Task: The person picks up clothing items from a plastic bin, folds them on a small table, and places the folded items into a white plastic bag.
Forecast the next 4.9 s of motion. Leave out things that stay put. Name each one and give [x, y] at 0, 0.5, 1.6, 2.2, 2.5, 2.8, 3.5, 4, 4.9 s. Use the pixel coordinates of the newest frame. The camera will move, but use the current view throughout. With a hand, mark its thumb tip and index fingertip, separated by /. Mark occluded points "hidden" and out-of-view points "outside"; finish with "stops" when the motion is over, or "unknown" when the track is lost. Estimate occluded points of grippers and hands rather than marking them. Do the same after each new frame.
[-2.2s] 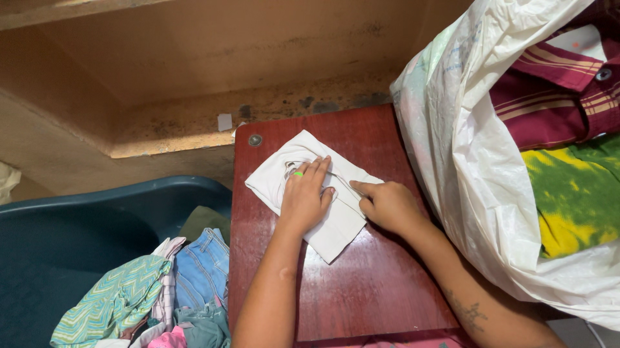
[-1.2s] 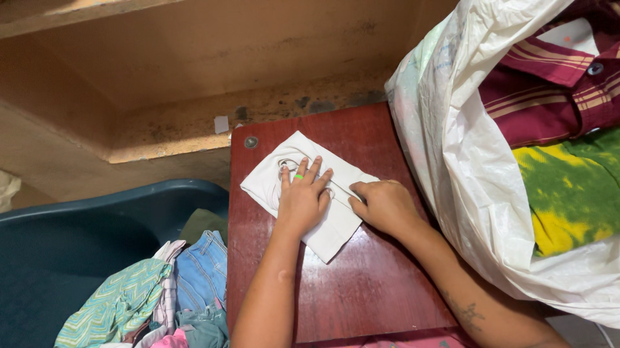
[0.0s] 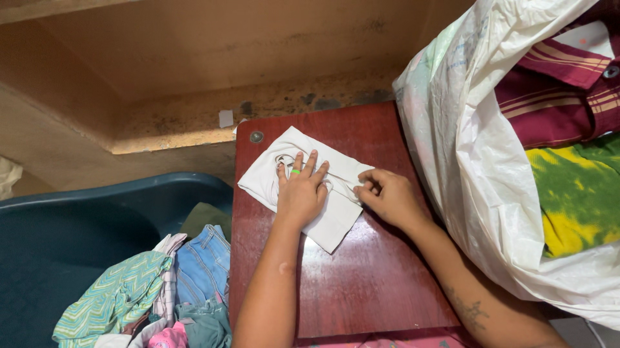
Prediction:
white camisole: [307, 188] [309, 187] [308, 187] [308, 187] [307, 187] [307, 189] [325, 191] [339, 190] [338, 191]
left hand: [324, 185]/[327, 164] [324, 185]/[327, 164] [322, 185]/[327, 164] [322, 185]/[327, 164] [325, 184]/[328, 164] [330, 188]/[327, 164] [277, 163]/[268, 168] [302, 169]/[296, 160] [308, 180]/[294, 173]
right hand: [358, 190]/[363, 179] [349, 198]/[355, 191] [371, 176]/[369, 166] [367, 191]/[364, 186] [368, 192]/[366, 188] [369, 191]/[367, 186] [348, 203]/[344, 196] [358, 200]/[346, 185] [368, 197]/[364, 192]

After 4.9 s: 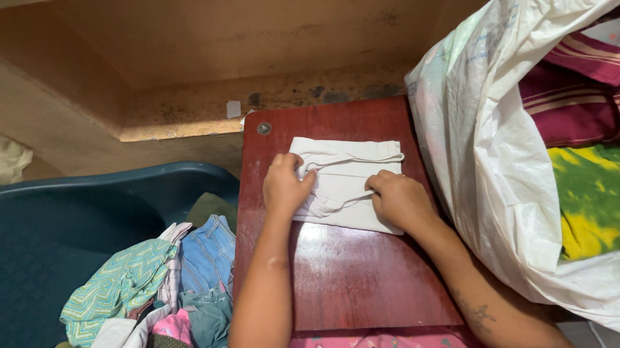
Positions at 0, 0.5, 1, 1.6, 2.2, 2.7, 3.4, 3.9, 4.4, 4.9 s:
white camisole: [345, 185] [337, 183] [334, 179] [345, 181] [334, 192] [331, 190] [321, 184] [317, 180] [325, 188] [325, 193]
left hand: [315, 172]/[301, 164] [355, 264]/[345, 244] [388, 307]/[378, 268] [327, 151]/[313, 137] [291, 167]/[290, 173] [323, 163]/[317, 145] [354, 198]/[344, 162] [361, 193]/[356, 151] [291, 154]/[270, 152] [288, 180]/[265, 174]
right hand: [375, 192]/[371, 187] [372, 192]/[366, 187] [370, 188]/[364, 185] [376, 187]/[369, 184] [378, 179]/[370, 170] [383, 178]/[370, 166] [391, 172]/[379, 150] [364, 183]/[361, 171] [364, 184]/[365, 169] [370, 181]/[385, 169]

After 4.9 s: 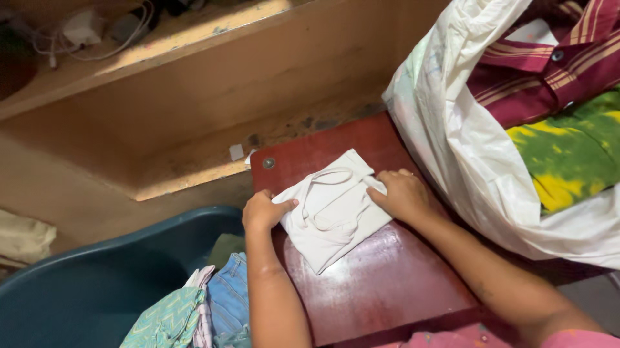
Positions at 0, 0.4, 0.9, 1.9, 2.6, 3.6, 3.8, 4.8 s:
white camisole: [332, 210] [308, 223] [328, 228] outside outside outside outside outside
left hand: [296, 205]/[275, 204] [274, 182]/[269, 199] [319, 198]/[311, 181] outside [614, 237]/outside [610, 90]/[570, 74] [566, 102]/[554, 78] [617, 180]/outside
right hand: [369, 190]/[380, 178] [317, 226]/[320, 204] [310, 245]/[322, 191] outside outside outside outside outside

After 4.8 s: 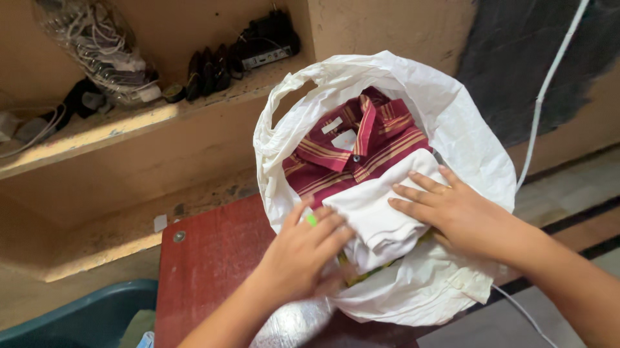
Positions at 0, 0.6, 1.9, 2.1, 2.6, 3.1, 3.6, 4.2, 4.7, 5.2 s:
white camisole: [382, 213] [373, 212] hidden hidden hidden hidden [357, 234] stops
green zigzag-patterned garment: outside outside outside outside outside outside [233, 312] [241, 313] [244, 273] [239, 280]
left hand: [347, 273]/[348, 234] [369, 284]/[369, 277] outside outside outside outside [112, 286]/[123, 286] [209, 314]/[187, 283] [227, 233]/[196, 216] [224, 250]/[215, 242]
right hand: [429, 229]/[389, 200] [386, 272]/[370, 234] outside/[164, 329] outside/[173, 325] outside/[163, 332] outside/[156, 327] [198, 308]/[199, 271] [233, 317]/[228, 284] [246, 303]/[244, 268] [243, 293]/[243, 270]

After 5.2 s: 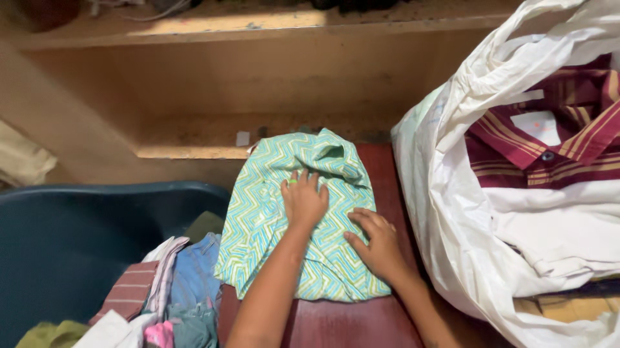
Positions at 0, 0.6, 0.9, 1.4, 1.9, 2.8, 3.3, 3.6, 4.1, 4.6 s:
green zigzag-patterned garment: [302, 218] [307, 269] [316, 265] [320, 217] [313, 214] [309, 293] [311, 283] [333, 278] [334, 241] [331, 234]
left hand: [324, 186]/[316, 173] [347, 268]/[338, 236] [350, 256]/[340, 227] [343, 194]/[329, 177] [326, 183]/[321, 178] outside [314, 322]/[308, 280] outside/[340, 318] [399, 170]/[377, 156] [365, 129]/[357, 117]
right hand: [345, 237]/[349, 213] [350, 231]/[364, 196] [350, 234]/[356, 201] [354, 229]/[358, 203] [348, 230]/[366, 197] [358, 232]/[354, 212] [337, 243]/[343, 216] [347, 226]/[349, 221] [344, 239]/[349, 233] [353, 212]/[353, 207]

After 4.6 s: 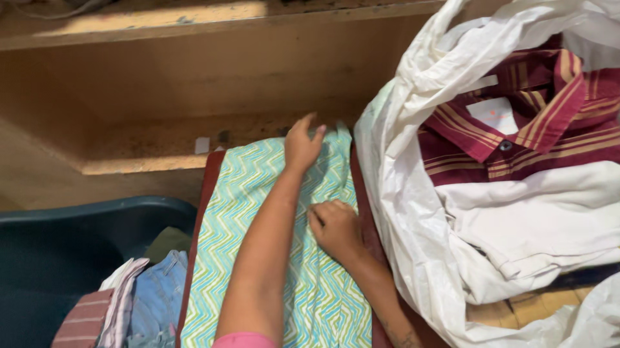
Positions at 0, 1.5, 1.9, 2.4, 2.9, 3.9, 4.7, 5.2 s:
green zigzag-patterned garment: [283, 246] [269, 262] [267, 264] [257, 273] [253, 258] [254, 270] [243, 271] [249, 264]
left hand: [322, 128]/[313, 116] [312, 166]/[301, 135] [221, 184]/[200, 167] [286, 222]/[276, 194] [273, 166]/[264, 145] [264, 237]/[265, 214] [227, 202]/[231, 197] [216, 184]/[214, 177]
right hand: [310, 218]/[312, 212] [305, 220]/[308, 205] [302, 217]/[306, 193] [296, 227]/[298, 202] [279, 254]/[289, 220] [283, 260]/[276, 237] [272, 269]/[272, 253] [296, 249]/[291, 235]

